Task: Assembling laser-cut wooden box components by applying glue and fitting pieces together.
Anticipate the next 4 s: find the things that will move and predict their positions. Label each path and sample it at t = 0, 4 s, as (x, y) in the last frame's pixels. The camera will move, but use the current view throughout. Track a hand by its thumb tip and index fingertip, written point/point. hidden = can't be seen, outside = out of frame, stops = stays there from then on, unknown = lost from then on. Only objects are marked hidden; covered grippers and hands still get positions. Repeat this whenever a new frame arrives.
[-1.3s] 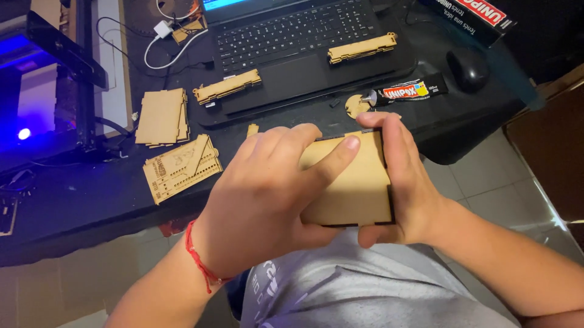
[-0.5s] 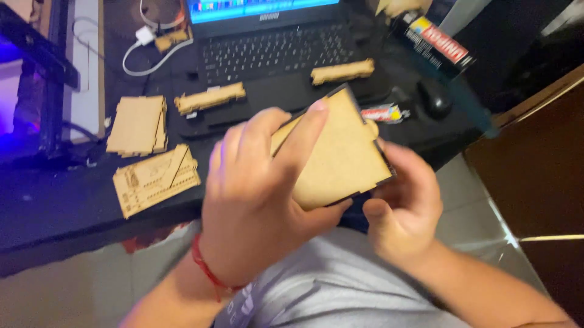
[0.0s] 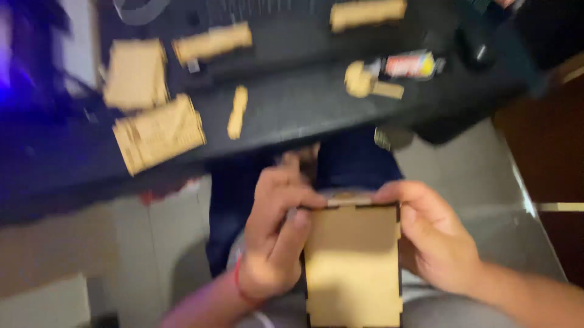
assembled wooden box: (352, 264) (35, 150)
left hand: (301, 216)/(324, 203) (86, 159)/(67, 140)
right hand: (408, 209)/(383, 196) (373, 163)/(369, 162)

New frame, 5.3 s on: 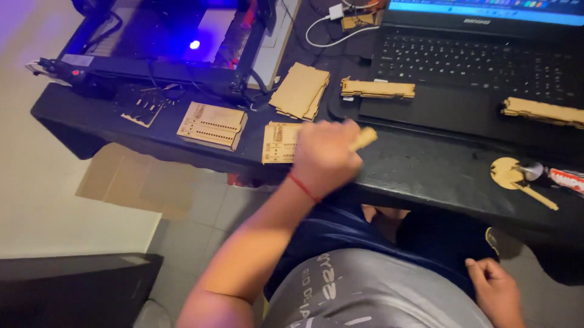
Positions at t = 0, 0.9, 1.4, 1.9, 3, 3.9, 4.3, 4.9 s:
short wooden strip: (361, 141) (371, 120) (377, 107) (387, 114) (391, 113) hidden hidden hidden
short wooden strip: (314, 141) (314, 141) (314, 141) hidden (361, 121) (376, 113) stops
left hand: (348, 152)/(346, 147) (312, 97)/(312, 90) (360, 110)/(377, 98) (371, 112)/(380, 111) (355, 126)/(361, 116) (370, 240)/(368, 241) (358, 227)/(355, 225) (361, 224)/(356, 224)
right hand: (469, 263)/(478, 283) (469, 261)/(468, 270) (470, 260)/(469, 272) (470, 260)/(470, 272) (468, 259)/(467, 271) (546, 274)/(533, 268) outside outside

